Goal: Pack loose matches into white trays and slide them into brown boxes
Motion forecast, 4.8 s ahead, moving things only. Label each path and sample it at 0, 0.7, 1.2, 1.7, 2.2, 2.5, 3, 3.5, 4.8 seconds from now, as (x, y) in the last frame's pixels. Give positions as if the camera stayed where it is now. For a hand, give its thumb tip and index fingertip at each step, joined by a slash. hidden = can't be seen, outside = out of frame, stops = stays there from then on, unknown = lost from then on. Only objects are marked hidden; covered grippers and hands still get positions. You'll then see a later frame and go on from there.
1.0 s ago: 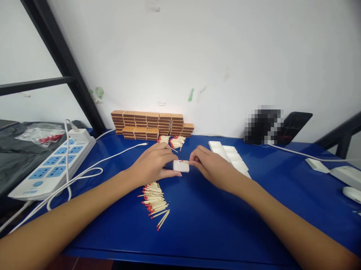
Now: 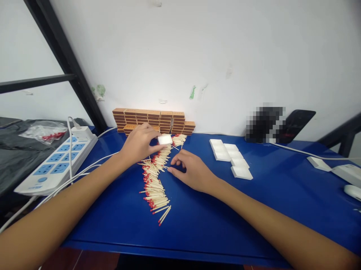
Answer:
white matchbox tray: (165, 140) (168, 144) (170, 146) (170, 147) (174, 152) (175, 153) (175, 157) (181, 161) (177, 157)
small bunch of red-tipped matches: hidden (164, 221) (164, 221) (185, 173) (187, 172) (188, 171) (188, 168) (182, 163) hidden
left hand: (166, 146)/(161, 138) (170, 151)/(165, 141) (170, 153)/(166, 144) (171, 154)/(167, 144) (174, 160)/(171, 148) (174, 162)/(172, 149) (175, 166)/(173, 151) (182, 173)/(178, 157) (177, 167)/(174, 153)
right hand: (171, 169)/(173, 166) (171, 215)/(176, 219) (167, 218)/(172, 217) (189, 171)/(191, 173) (195, 168)/(194, 171) (196, 168)/(196, 171) (195, 164)/(196, 169) (190, 160)/(189, 162) (173, 210)/(174, 207)

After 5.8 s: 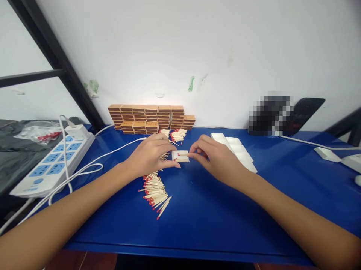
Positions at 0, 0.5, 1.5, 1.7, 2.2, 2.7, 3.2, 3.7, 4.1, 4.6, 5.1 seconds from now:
small bunch of red-tipped matches: hidden (164, 209) (163, 212) (162, 212) (165, 209) (165, 208) (166, 206) (168, 200) (179, 174) (182, 161) hidden
red-tipped match: hidden hidden hidden hidden hidden (168, 209) (169, 207) (171, 201) (179, 198) (179, 198) (175, 203)
right hand: (191, 153)/(193, 156) (190, 162)/(190, 163) (172, 209)/(168, 209) (170, 211)/(170, 213) (171, 205)/(171, 205) (169, 206)/(171, 204) (172, 203)/(174, 201) (175, 195)/(179, 197) (187, 170)/(189, 172) (189, 157)/(190, 159) (186, 196)/(185, 201)

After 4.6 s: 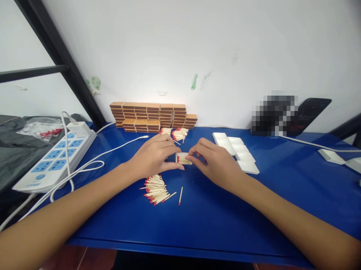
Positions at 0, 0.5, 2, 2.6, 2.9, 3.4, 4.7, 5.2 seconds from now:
small bunch of red-tipped matches: hidden hidden (162, 202) (162, 204) (163, 206) (183, 156) hidden hidden
left hand: (185, 171)/(181, 153) (180, 165)/(176, 150) (181, 166)/(178, 151) (181, 167)/(178, 152) (181, 166)/(178, 152) (184, 169)/(180, 153) (180, 164)/(177, 151) (181, 164)/(178, 152)
right hand: (190, 156)/(191, 158) (187, 194)/(186, 199) (171, 199)/(170, 198) (171, 202)/(170, 199) (171, 200)/(173, 201) (191, 155)/(190, 155) (183, 169)/(183, 169) (181, 171)/(179, 172)

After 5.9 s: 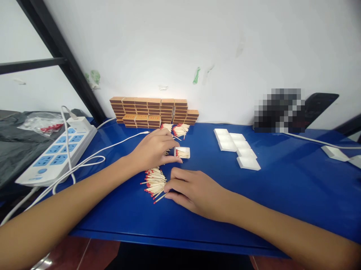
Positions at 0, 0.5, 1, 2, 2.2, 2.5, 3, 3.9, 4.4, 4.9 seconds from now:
small bunch of red-tipped matches: (160, 198) (160, 198) (160, 203) (161, 207) (165, 193) (185, 149) hidden hidden hidden hidden
red-tipped match: hidden hidden hidden hidden hidden hidden (160, 195) (160, 196) (168, 179) hidden
right hand: (168, 196)/(167, 194) (168, 195)/(169, 196) (168, 200)/(171, 199) (168, 204)/(171, 203) (173, 188)/(176, 188) (193, 148)/(193, 151) (167, 196)/(167, 192) (168, 197)/(169, 198) (176, 178)/(178, 182) (170, 200)/(172, 199)

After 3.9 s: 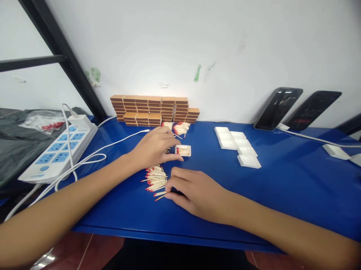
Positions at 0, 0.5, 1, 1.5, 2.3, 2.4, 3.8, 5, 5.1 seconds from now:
red-tipped match: (160, 194) (169, 176) hidden hidden hidden hidden hidden hidden hidden
red-tipped match: (160, 197) (163, 196) (161, 197) (177, 159) hidden hidden hidden hidden hidden
right hand: (169, 194)/(170, 195) (177, 176)/(178, 179) (170, 197)/(172, 196) (185, 158)/(184, 159) (168, 191)/(168, 191) (168, 191)/(169, 191) (178, 168)/(177, 167) (167, 189)/(165, 188) (166, 190)/(164, 188)

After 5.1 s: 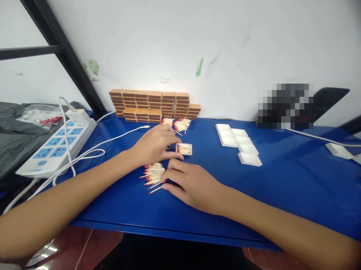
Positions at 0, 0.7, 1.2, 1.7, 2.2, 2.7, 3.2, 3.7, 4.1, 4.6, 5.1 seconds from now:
small bunch of red-tipped matches: (156, 188) (181, 145) (183, 146) hidden hidden hidden hidden hidden hidden hidden hidden
small bunch of red-tipped matches: hidden hidden hidden (156, 182) (157, 185) (159, 188) (158, 187) (163, 181) (185, 146) hidden hidden
right hand: (165, 186)/(163, 184) (189, 144)/(188, 147) (189, 145)/(186, 146) (165, 186)/(162, 182) (170, 182)/(170, 185) (170, 184)/(169, 184) (168, 187)/(169, 186) (170, 177)/(173, 178) (190, 144)/(191, 145) (183, 154)/(182, 155) (167, 184)/(168, 185)

